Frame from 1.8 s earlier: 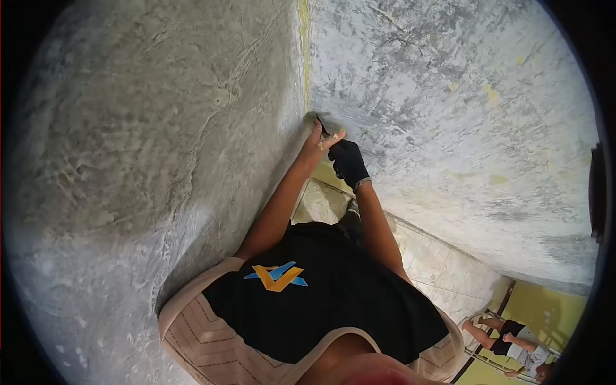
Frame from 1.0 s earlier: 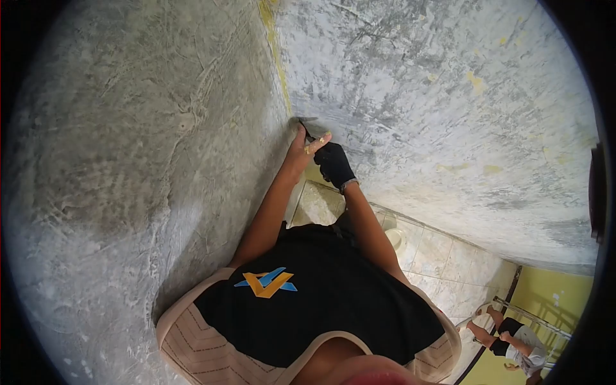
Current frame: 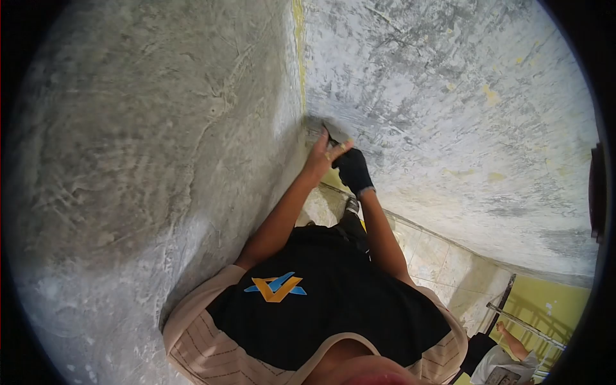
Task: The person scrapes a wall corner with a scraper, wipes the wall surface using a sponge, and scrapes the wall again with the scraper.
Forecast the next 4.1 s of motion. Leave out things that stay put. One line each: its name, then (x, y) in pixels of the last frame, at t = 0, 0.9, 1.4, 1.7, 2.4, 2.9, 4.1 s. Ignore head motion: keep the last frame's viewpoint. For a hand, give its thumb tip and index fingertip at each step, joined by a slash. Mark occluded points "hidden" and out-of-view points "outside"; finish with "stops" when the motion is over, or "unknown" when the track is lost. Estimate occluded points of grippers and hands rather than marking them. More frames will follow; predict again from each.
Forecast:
metal scraper with wooden handle: (333, 142) (336, 132) (341, 126) (338, 128) (360, 151) (385, 164) (378, 160)
left hand: (349, 142)/(337, 127) (353, 140)/(343, 122) (356, 135)/(345, 114) (355, 136)/(331, 120) (377, 169)/(343, 131) (401, 178)/(384, 154) (392, 163)/(383, 150)
right hand: (334, 158)/(334, 162) (342, 158)/(343, 154) (348, 151)/(347, 146) (345, 153)/(345, 151) (361, 167)/(356, 156) (383, 178)/(380, 173) (380, 169)/(379, 175)

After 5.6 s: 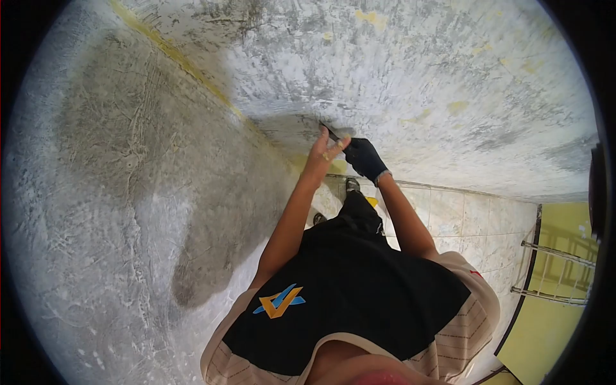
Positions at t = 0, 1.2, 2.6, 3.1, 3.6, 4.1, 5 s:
metal scraper with wooden handle: (337, 139) (315, 165) (251, 131) (248, 129) (237, 120) (217, 101) (179, 70)
left hand: (346, 138)/(333, 127) (305, 170)/(295, 163) (256, 138)/(251, 118) (244, 137)/(242, 119) (230, 129)/(228, 109) (208, 114)/(209, 92) (166, 85)/(168, 57)
right hand: (342, 146)/(342, 152) (316, 174)/(317, 171) (254, 130)/(262, 141) (249, 129)/(264, 140) (238, 117)/(254, 134) (220, 100)/(239, 116) (180, 69)/(201, 89)

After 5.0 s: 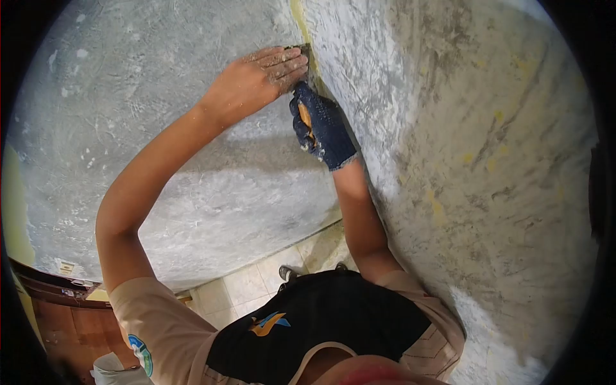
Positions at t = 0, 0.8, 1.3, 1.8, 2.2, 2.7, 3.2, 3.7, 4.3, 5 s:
left hand: (283, 87)/(303, 68) (281, 87)/(305, 68) (282, 86)/(306, 65) (271, 72)/(296, 49) (279, 82)/(303, 60) (274, 78)/(300, 55) (283, 85)/(305, 69) stops
right hand: (301, 86)/(300, 115) (303, 117)/(315, 89) (299, 107)/(308, 86) (296, 96)/(305, 73) (302, 104)/(309, 84) (300, 101)/(308, 82) (302, 109)/(305, 80) (300, 103)/(305, 77) (300, 103)/(307, 76) (325, 120)/(314, 108)

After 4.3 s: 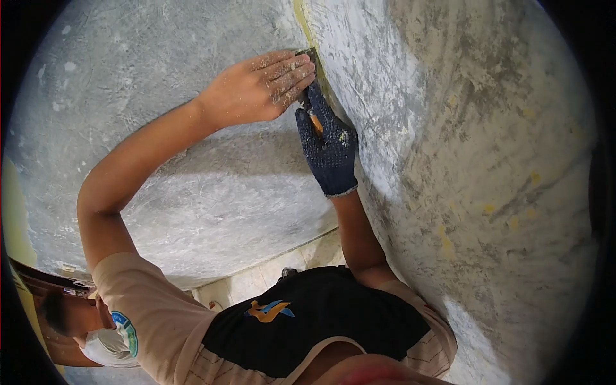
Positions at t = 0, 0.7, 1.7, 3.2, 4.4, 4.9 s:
metal scraper with wooden handle: (307, 99) (314, 103) (313, 92) (308, 86) (309, 80) (307, 73)
left hand: (285, 92)/(310, 76) (283, 91)/(307, 76) (282, 84)/(308, 67) (280, 71)/(306, 54) (281, 72)/(302, 47) (281, 63)/(302, 43)
right hand: (305, 115)/(312, 86) (331, 132)/(319, 118) (339, 116)/(318, 131) (332, 109)/(315, 131) (331, 105)/(319, 117) (336, 97)/(320, 119)

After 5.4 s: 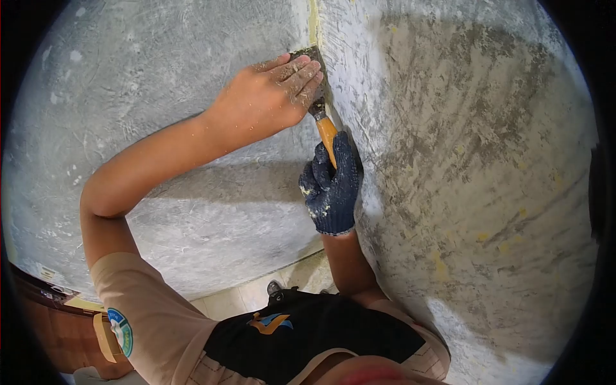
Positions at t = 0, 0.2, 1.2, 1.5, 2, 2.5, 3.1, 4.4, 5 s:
metal scraper with wooden handle: (318, 108) (315, 107) (312, 86) (313, 79) (313, 86) (316, 95) (316, 72) (307, 45) (310, 29)
left hand: (291, 93)/(315, 75) (290, 92)/(314, 75) (285, 72)/(314, 51) (285, 69)/(319, 45) (283, 71)/(315, 47) (293, 74)/(320, 53) (289, 53)/(319, 29) (275, 22)/(312, 1) (287, 15)/outside
right hand: (340, 136)/(329, 147) (342, 130)/(325, 150) (333, 116)/(318, 131) (338, 114)/(322, 128) (337, 115)/(324, 146) (335, 119)/(326, 146) (337, 98)/(324, 123) (335, 69)/(316, 99) (343, 52)/(328, 91)

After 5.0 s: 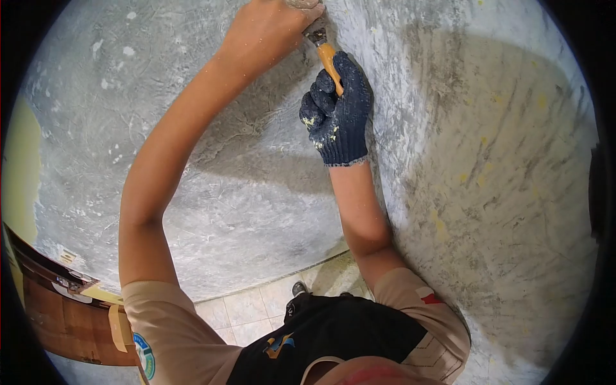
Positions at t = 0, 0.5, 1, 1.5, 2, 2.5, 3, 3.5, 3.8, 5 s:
metal scraper with wooden handle: (318, 37) (318, 31) (313, 17) (306, 12) (311, 19) (310, 13) outside outside outside outside
left hand: (300, 27)/(310, 12) (292, 24)/(317, 2) (298, 2)/outside outside (288, 11)/outside outside outside outside outside outside
right hand: (344, 53)/(333, 82) (341, 49)/(337, 81) (343, 37)/(335, 68) (324, 29)/(308, 37) (330, 38)/(330, 68) (330, 29)/(330, 64) (324, 7)/(326, 39) (324, 6)/(330, 40) outside/(328, 27) outside

